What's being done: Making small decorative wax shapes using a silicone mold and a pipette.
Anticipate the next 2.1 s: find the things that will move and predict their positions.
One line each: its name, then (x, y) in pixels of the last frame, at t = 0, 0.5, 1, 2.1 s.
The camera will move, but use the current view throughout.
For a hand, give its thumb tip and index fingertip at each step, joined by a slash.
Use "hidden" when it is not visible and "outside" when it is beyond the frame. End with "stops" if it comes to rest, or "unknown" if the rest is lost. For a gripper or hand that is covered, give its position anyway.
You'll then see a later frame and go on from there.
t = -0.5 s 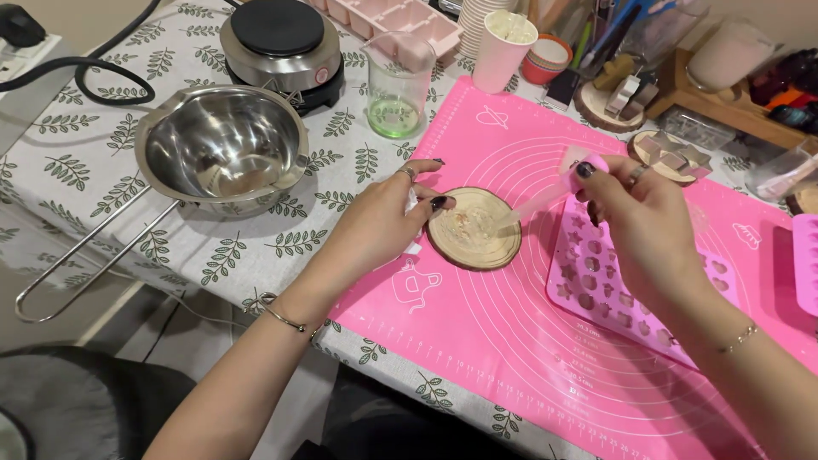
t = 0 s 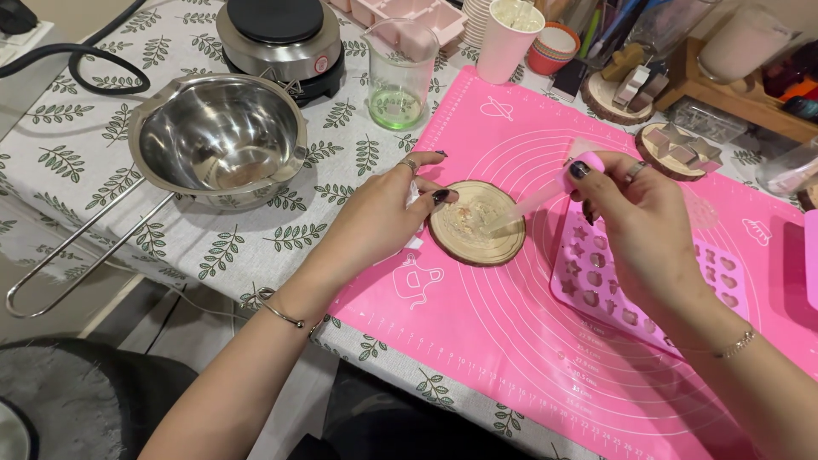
clear pipette with pink bulb: (546, 193) (524, 189) (511, 187) (540, 180)
right hand: (581, 174)/(570, 174) (560, 169)/(553, 157) (540, 163)/(532, 163) (572, 160)/(562, 163)

